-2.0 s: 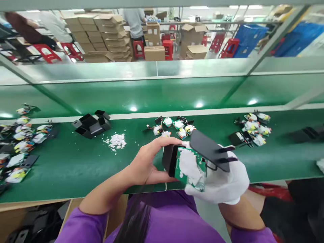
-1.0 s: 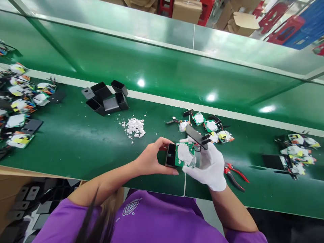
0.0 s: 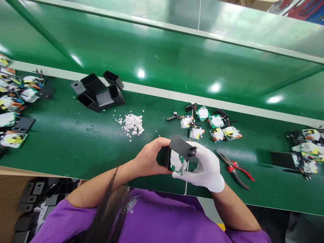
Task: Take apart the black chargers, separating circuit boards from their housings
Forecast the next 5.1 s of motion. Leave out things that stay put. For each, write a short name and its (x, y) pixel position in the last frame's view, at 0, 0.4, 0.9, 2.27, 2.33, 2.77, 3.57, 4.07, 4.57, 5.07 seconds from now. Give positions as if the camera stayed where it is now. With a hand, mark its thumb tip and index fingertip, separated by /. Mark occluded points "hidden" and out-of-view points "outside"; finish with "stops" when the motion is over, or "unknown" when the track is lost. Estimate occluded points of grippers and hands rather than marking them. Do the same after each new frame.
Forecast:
green circuit board with black plug cap: (177, 161) (176, 164) (176, 165) (177, 170) (176, 170) (177, 170) (177, 170) (177, 161) (177, 160) (176, 158)
left hand: (174, 168)/(173, 146) (171, 166)/(172, 146) (171, 164)/(173, 146) (173, 167)/(176, 148) (173, 167)/(176, 148) (175, 169)/(175, 145) (173, 167)/(176, 147) (170, 167)/(169, 146) (168, 165)/(168, 145) (168, 163)/(168, 144)

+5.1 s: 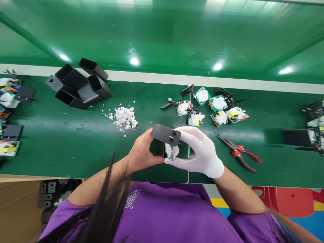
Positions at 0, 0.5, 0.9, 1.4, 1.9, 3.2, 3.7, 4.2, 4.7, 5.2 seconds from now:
black charger housing: (159, 148) (165, 146) (161, 151) (160, 150) (159, 151) (157, 154) (167, 142) (160, 146) (162, 148) (162, 149)
green circuit board with black plug cap: (172, 151) (182, 143) (174, 155) (172, 154) (171, 157) (170, 160) (168, 144) (164, 145) (163, 147) (163, 149)
left hand: (167, 155)/(164, 135) (175, 159)/(166, 133) (170, 156)/(166, 136) (169, 155)/(166, 137) (167, 154)/(166, 137) (168, 156)/(166, 141) (171, 158)/(168, 136) (170, 153)/(161, 130) (173, 156)/(164, 132) (172, 160)/(166, 134)
right hand: (166, 155)/(170, 133) (175, 154)/(192, 127) (168, 162)/(173, 139) (166, 161)/(172, 138) (166, 161)/(170, 139) (172, 164)/(170, 136) (162, 178)/(163, 122) (163, 142)/(154, 127) (164, 143)/(155, 128) (173, 143)/(164, 131)

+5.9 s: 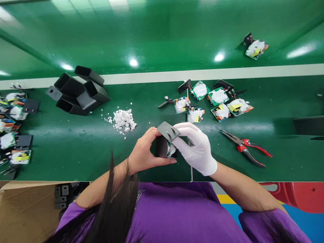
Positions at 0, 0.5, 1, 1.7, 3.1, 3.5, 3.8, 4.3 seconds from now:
green circuit board with black plug cap: (171, 148) (181, 142) (173, 146) stops
left hand: (175, 158)/(167, 136) (175, 156)/(169, 132) (174, 154)/(168, 132) (173, 152)/(166, 131) stops
right hand: (172, 135)/(172, 137) (185, 129)/(187, 130) (177, 135)/(178, 138) (177, 135)/(175, 138) (176, 138)/(175, 141) (175, 137)/(175, 139) stops

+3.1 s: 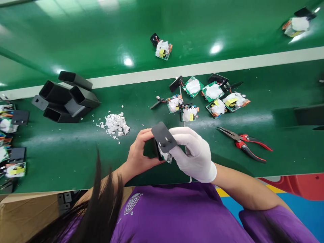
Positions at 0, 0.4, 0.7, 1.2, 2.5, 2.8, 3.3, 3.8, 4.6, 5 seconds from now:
black charger housing: (158, 151) (157, 150) (157, 150) (157, 149) (153, 147) (157, 145) (164, 135) (160, 132) (160, 128) (137, 119)
green circuit board with black plug cap: (165, 153) (165, 152) (165, 152) (165, 151) (161, 147) (159, 146) (158, 139) (154, 136) (154, 129) (119, 118)
left hand: (167, 154)/(156, 136) (169, 157)/(157, 136) (167, 155)/(158, 135) (168, 156)/(157, 135) (165, 156)/(152, 134) (163, 153)/(152, 135) (151, 148)/(158, 122) (156, 140)/(157, 120) (154, 132)/(154, 114) (126, 118)/(143, 106)
right hand: (168, 142)/(166, 145) (167, 140)/(166, 143) (167, 140)/(165, 143) (168, 139)/(166, 141) (153, 164)/(152, 134) (152, 165)/(152, 124) (151, 148)/(154, 118) (151, 141)/(153, 117) (152, 134)/(153, 113) (146, 150)/(149, 112)

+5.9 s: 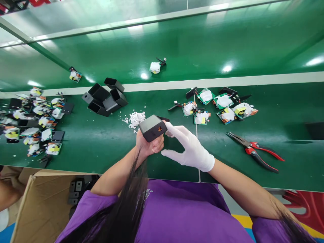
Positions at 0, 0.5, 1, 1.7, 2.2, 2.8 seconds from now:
black charger housing: (153, 128) (173, 132) (169, 141) (172, 139) (173, 140) (171, 143)
green circuit board with black plug cap: (158, 122) (165, 127) (170, 139) (173, 137) (175, 138) (176, 140)
red-handled pliers: hidden hidden hidden (250, 146) (251, 146) (213, 152)
left hand: (153, 120)/(168, 126) (166, 123)/(170, 117) (178, 142)/(175, 137) (179, 144)/(172, 135) (182, 147)/(175, 137) (181, 152)/(177, 140)
right hand: (163, 150)/(164, 120) (166, 137)/(166, 117) (173, 129)/(171, 133) (244, 149)/(250, 150) (249, 149)/(251, 156) (213, 166)/(202, 157)

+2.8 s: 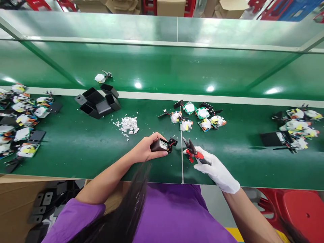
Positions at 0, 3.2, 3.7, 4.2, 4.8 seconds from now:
black charger housing: (159, 146) hidden hidden (130, 80) (185, 115)
green circuit board with black plug cap: (164, 144) (182, 138) stops
red-handled pliers: (194, 154) (205, 151) (205, 152) (212, 152) (221, 152)
white-coated circuit board with black plug cap: (100, 78) hidden hidden (142, 80) (194, 114)
right hand: (193, 165)/(185, 159) (213, 156)/(203, 147) (215, 158)/(205, 148) (219, 158)/(211, 148) (225, 158)/(223, 146)

